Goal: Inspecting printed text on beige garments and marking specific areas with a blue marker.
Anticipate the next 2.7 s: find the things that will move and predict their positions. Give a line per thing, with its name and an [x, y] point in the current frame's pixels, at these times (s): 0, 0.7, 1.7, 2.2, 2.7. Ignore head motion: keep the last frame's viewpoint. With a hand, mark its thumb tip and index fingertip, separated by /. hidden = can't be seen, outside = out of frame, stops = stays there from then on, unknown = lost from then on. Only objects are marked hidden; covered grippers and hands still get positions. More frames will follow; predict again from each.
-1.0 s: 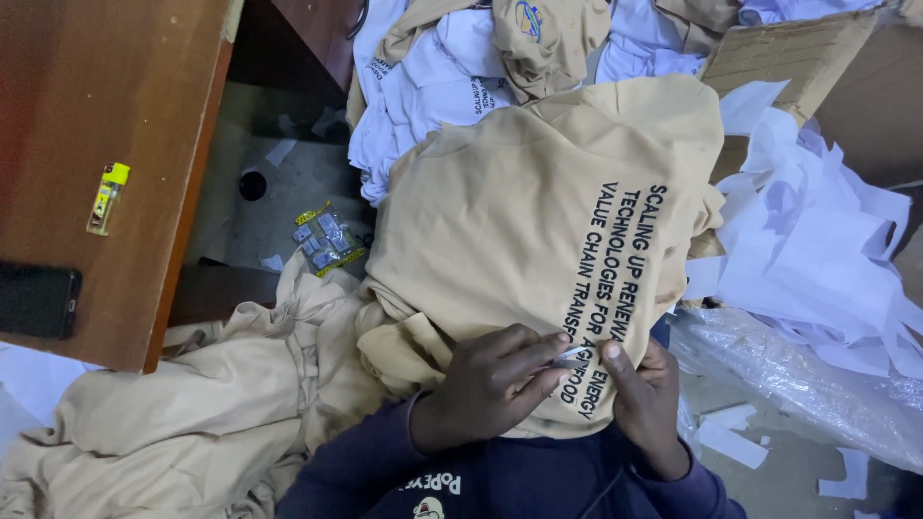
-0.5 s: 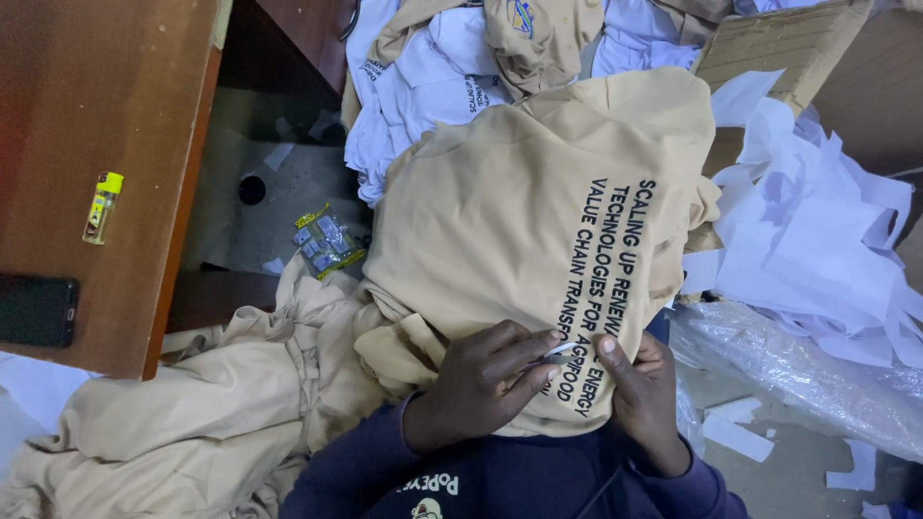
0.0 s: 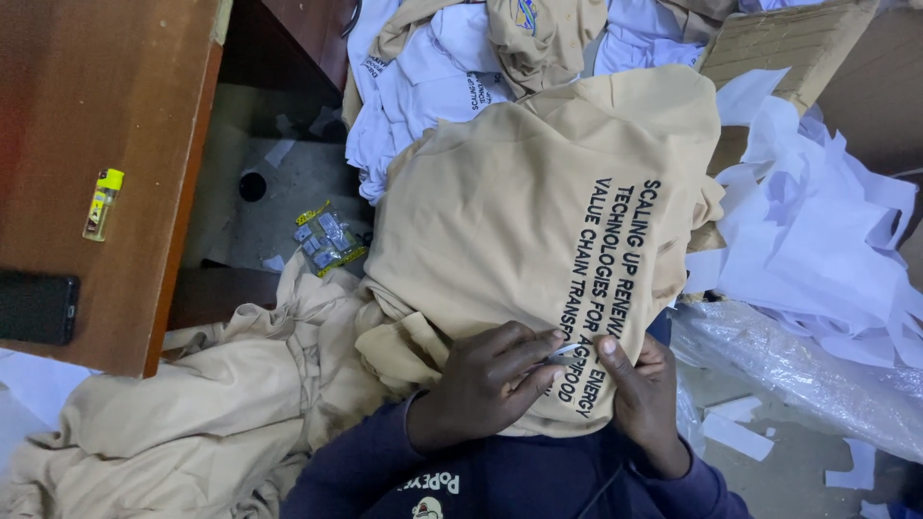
beige garment with black text: [539, 248] [539, 246] [537, 256] [548, 235] [585, 247]
small silvery-blue marking tool: [564, 350] [564, 349] [561, 247] [562, 228] [563, 213]
left hand: [560, 367]/[562, 335] [560, 363]/[559, 335] [565, 231]/[612, 192] [567, 224]/[597, 184] [578, 217]/[593, 220]
right hand: [602, 340]/[587, 316] [597, 341]/[584, 317] [566, 385]/[559, 343] [572, 340]/[558, 334] [528, 414]/[511, 363]

